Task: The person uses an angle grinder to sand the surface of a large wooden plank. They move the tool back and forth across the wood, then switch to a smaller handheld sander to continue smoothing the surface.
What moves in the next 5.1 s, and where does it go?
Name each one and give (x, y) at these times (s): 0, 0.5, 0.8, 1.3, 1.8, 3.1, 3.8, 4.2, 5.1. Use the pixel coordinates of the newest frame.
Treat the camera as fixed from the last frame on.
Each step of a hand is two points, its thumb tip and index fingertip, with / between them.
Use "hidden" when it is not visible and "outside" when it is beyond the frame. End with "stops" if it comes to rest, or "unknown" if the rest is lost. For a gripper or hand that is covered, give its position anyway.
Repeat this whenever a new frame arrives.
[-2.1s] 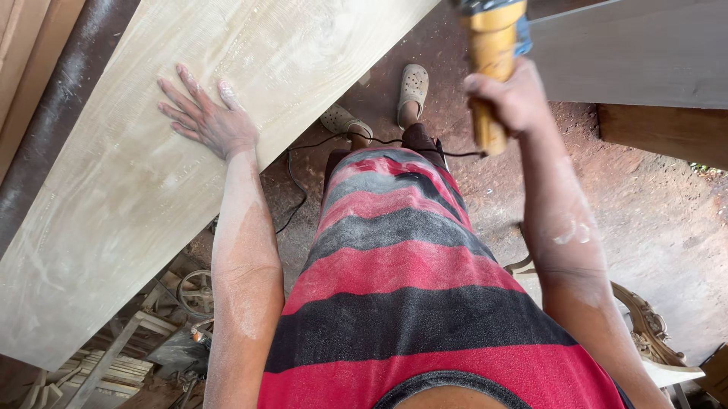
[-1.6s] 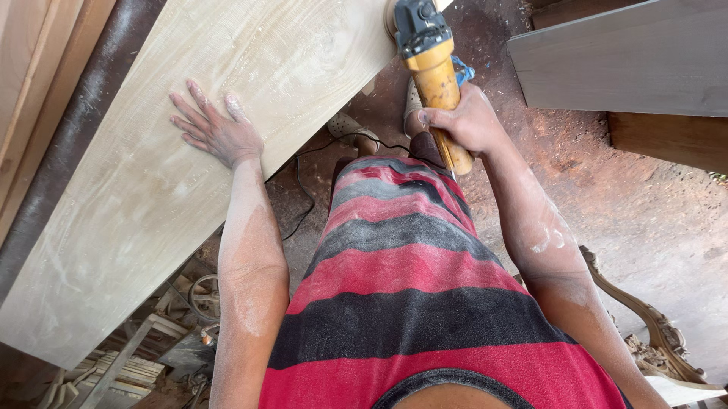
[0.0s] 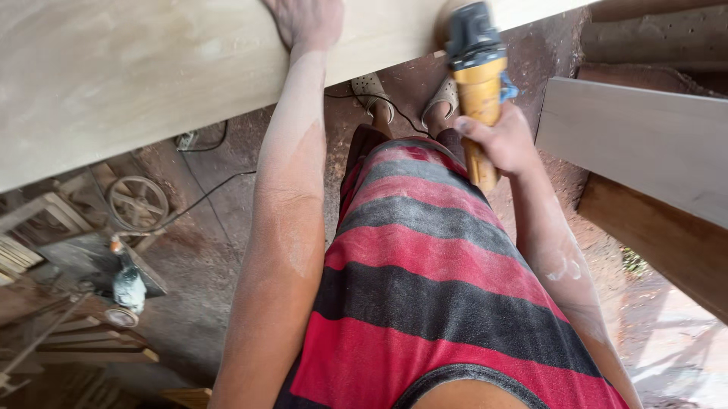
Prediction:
yellow corded angle grinder: (478, 89) (551, 67) (469, 71) (476, 61) (438, 68) (643, 29) (535, 57) (590, 14) outside
right hand: (460, 123)/(469, 111) (524, 92)/(522, 80) (453, 109)/(455, 98) (460, 92)/(466, 84) (426, 108)/(436, 95) (621, 47)/(611, 45) (514, 92)/(514, 82) (563, 36)/(556, 40) (613, 16)/(608, 19)

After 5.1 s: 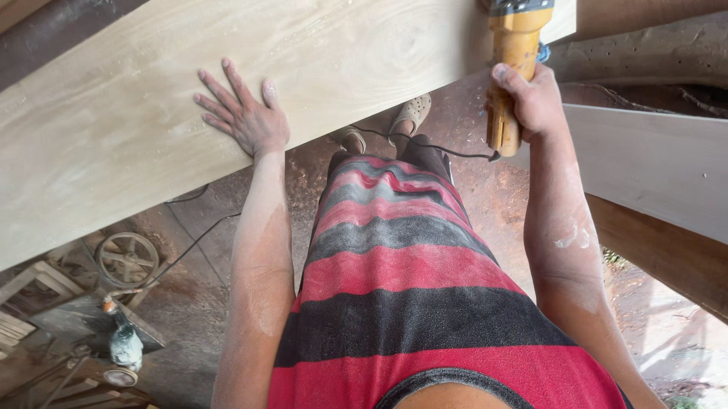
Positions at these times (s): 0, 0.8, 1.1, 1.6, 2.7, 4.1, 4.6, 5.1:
yellow corded angle grinder: (515, 48) (483, 38) (541, 24) (554, 42) (534, 77) (536, 12) (381, 43) outside
right hand: (501, 70)/(501, 67) (468, 65)/(472, 65) (522, 35)/(512, 44) (535, 55)/(527, 59) (514, 102)/(512, 102) (515, 29)/(517, 31) (377, 75)/(391, 69) (499, 22)/(502, 23)

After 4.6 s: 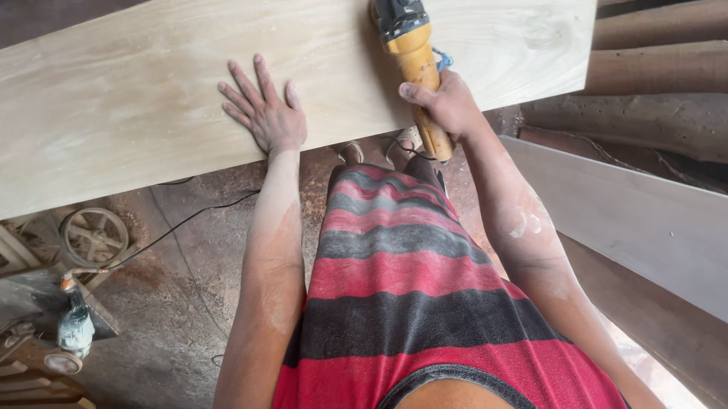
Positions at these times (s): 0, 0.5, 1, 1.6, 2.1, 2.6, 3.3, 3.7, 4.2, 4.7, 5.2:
yellow corded angle grinder: (415, 60) (542, 42) (543, 41) (537, 81) (571, 73) (452, 118) (366, 140) (431, 128) (395, 124) (463, 108) (501, 85)
right hand: (407, 89)/(419, 85) (527, 60)/(528, 61) (524, 59)/(518, 63) (516, 99)/(510, 101) (549, 86)/(543, 88) (442, 138)/(443, 131) (369, 169)/(375, 153) (422, 153)/(422, 139) (387, 153)/(391, 146) (451, 129)/(449, 120) (489, 99)/(479, 99)

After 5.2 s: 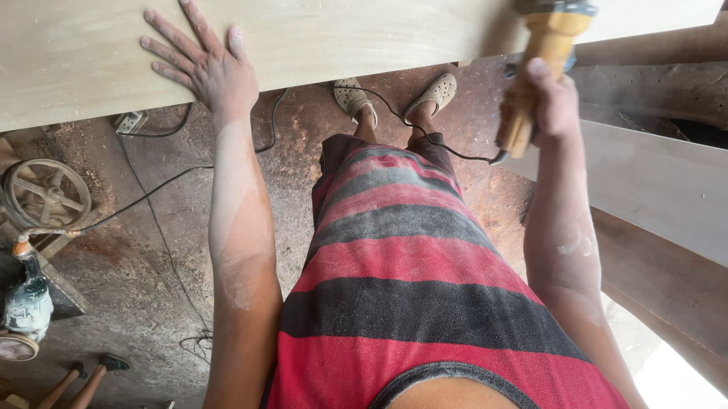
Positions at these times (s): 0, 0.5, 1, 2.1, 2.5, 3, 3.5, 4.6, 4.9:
yellow corded angle grinder: (548, 48) (415, 62) (554, 42) (541, 69) (601, 68) (492, 72) (393, 98) (415, 93) (500, 81)
left hand: (232, 35)/(182, 4) (232, 28)/(181, 4) (231, 31)/(184, 2) (213, 27)/(169, 3) (256, 35)/(212, 11) (246, 43)/(208, 10) (170, 3)/outside outside (168, 1)/outside
right hand: (535, 62)/(519, 66) (407, 88)/(414, 85) (545, 58)/(531, 60) (530, 85)/(521, 83) (586, 81)/(572, 76) (477, 94)/(475, 94) (387, 129)/(395, 126) (406, 120)/(414, 114) (484, 96)/(476, 96)

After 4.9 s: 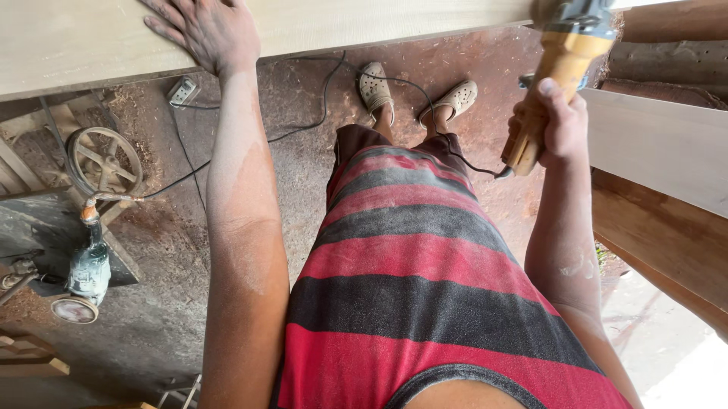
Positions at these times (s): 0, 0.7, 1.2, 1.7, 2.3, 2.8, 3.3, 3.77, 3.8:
yellow corded angle grinder: (563, 66) (495, 48) (631, 35) (504, 66) (629, 49) (466, 20) (613, 23) (454, 43) (459, 43)
right hand: (544, 83)/(533, 82) (478, 74)/(479, 76) (616, 45)/(597, 48) (491, 92)/(494, 94) (610, 59)/(588, 65) (455, 45)/(463, 49) (589, 39)/(574, 42) (445, 71)/(459, 65) (450, 69)/(464, 64)

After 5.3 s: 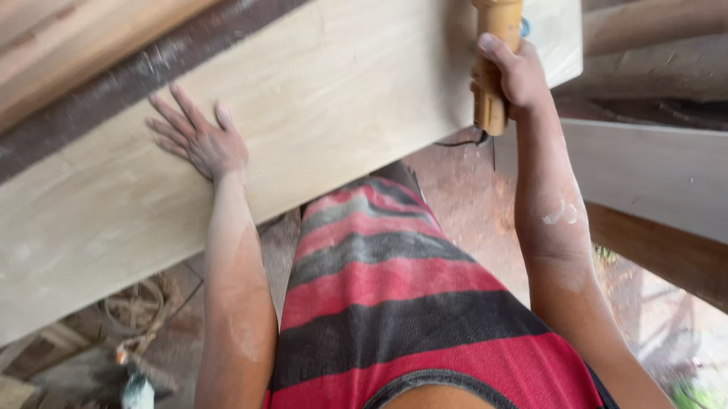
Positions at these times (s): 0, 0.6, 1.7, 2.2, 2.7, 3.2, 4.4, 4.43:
yellow corded angle grinder: (497, 25) (489, 60) (526, 31) (462, 25) outside outside (394, 61) (385, 63)
left hand: (222, 108)/(173, 91) (226, 113)/(180, 92) (226, 121)/(180, 103) (226, 118)/(177, 101) (226, 121)/(179, 104) (220, 117)/(174, 100) (237, 115)/(189, 96) (237, 115)/(190, 96)
right hand: (484, 44)/(483, 46) (475, 72)/(471, 74) (507, 42)/(500, 50) (447, 48)/(450, 53) (538, 1)/(529, 15) (513, 5)/(504, 17) (383, 85)/(392, 85) (375, 89)/(384, 89)

